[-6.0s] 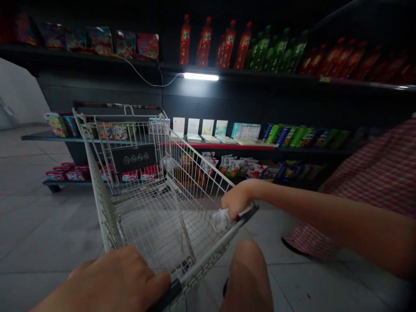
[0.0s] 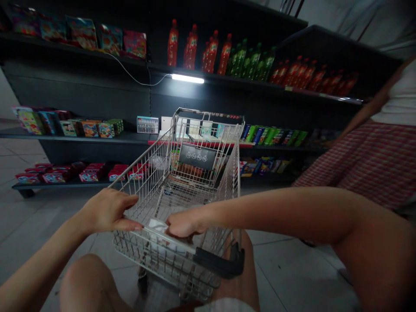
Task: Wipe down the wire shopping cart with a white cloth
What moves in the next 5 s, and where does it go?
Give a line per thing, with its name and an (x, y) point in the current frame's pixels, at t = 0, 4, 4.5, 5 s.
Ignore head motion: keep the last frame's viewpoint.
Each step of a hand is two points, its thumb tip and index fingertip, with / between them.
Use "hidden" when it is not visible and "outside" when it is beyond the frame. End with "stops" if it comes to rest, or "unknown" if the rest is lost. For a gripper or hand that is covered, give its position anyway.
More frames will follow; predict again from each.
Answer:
wire shopping cart: (188, 199) (187, 207) (188, 208) (181, 210)
white cloth: (161, 234) hidden (194, 239) (179, 248)
left hand: (140, 228)/(125, 213) (186, 265)/(176, 270) (171, 265)/(160, 270) (152, 266)/(140, 270)

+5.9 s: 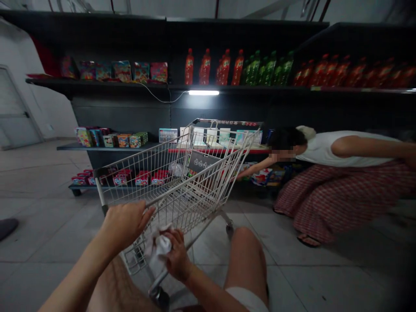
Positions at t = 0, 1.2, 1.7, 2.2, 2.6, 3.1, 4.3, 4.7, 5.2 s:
wire shopping cart: (179, 191) (176, 187) (188, 183) (206, 174) (216, 170) (222, 168) (226, 171) (224, 170) (219, 169)
white cloth: (160, 247) (191, 164) (198, 166) (213, 172) (206, 172) (192, 183) (190, 199) (218, 172) (242, 153)
left hand: (151, 209)/(140, 216) (129, 198)/(116, 204) (135, 187)/(122, 194) (163, 175)/(152, 178) (176, 169)/(166, 173) (184, 168)/(174, 172) (201, 164)/(194, 168) (201, 165)/(192, 168) (200, 164)/(190, 168)
right hand: (167, 245)/(161, 232) (197, 168)/(192, 164) (201, 169)/(196, 165) (214, 181)/(209, 172) (207, 179)/(204, 172) (195, 186)/(191, 183) (190, 198)/(187, 199) (219, 173)/(216, 170) (245, 156)/(241, 153)

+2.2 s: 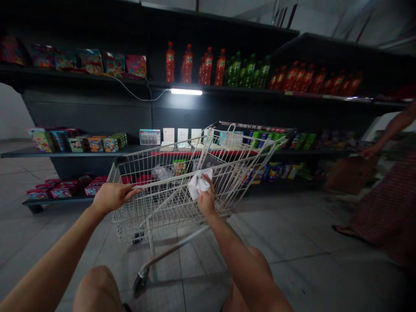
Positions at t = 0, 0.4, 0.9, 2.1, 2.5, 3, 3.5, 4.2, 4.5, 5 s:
wire shopping cart: (192, 186) (202, 180) (209, 178) (213, 181) (212, 180) (206, 180) (204, 181) (206, 180) (205, 178) (207, 176)
white cloth: (199, 183) (191, 183) (176, 197) (175, 214) (205, 182) (229, 159) (255, 155) (250, 169) (232, 188) (218, 195)
left hand: (138, 192)/(126, 196) (156, 182)/(144, 187) (165, 181)/(154, 185) (185, 175)/(177, 178) (185, 175)/(176, 178) (184, 175)/(174, 179) (181, 178)/(171, 181) (182, 177)/(172, 182) (181, 176)/(171, 180) (183, 173)/(173, 178)
right hand: (201, 193)/(195, 183) (193, 191)/(189, 183) (180, 199)/(175, 196) (175, 212)/(172, 214) (206, 184)/(202, 181) (232, 163)/(228, 159) (258, 158)/(253, 154) (241, 176)/(244, 169) (224, 193)/(226, 187) (208, 201)/(209, 195)

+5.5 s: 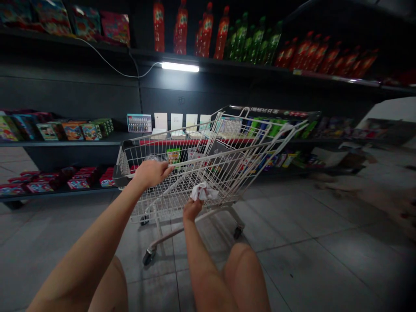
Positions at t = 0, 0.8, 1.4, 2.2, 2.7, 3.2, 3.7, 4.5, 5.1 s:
white cloth: (203, 192) (175, 196) (155, 204) (167, 167) (127, 230) (136, 221) (146, 211) (194, 159) (220, 154)
left hand: (174, 168)/(163, 172) (173, 168)/(163, 172) (166, 170)/(160, 170) (113, 167)/(117, 170) (123, 172)/(115, 183) (122, 173)/(114, 185) (122, 174)/(113, 186) (119, 176)/(112, 187) (205, 160)/(195, 162)
right hand: (192, 197)/(195, 190) (165, 202)/(168, 190) (149, 214)/(144, 204) (160, 175)/(157, 169) (131, 227)/(125, 226) unknown

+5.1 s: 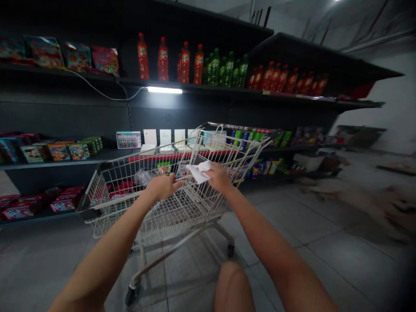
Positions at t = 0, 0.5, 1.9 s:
wire shopping cart: (176, 189) (174, 189) (158, 189)
white cloth: (200, 172) (237, 162) (199, 194)
left hand: (183, 179)/(176, 181) (178, 184)/(168, 190) (194, 175)/(186, 173)
right hand: (208, 175)/(202, 172) (236, 170)/(232, 161) (195, 203)/(190, 196)

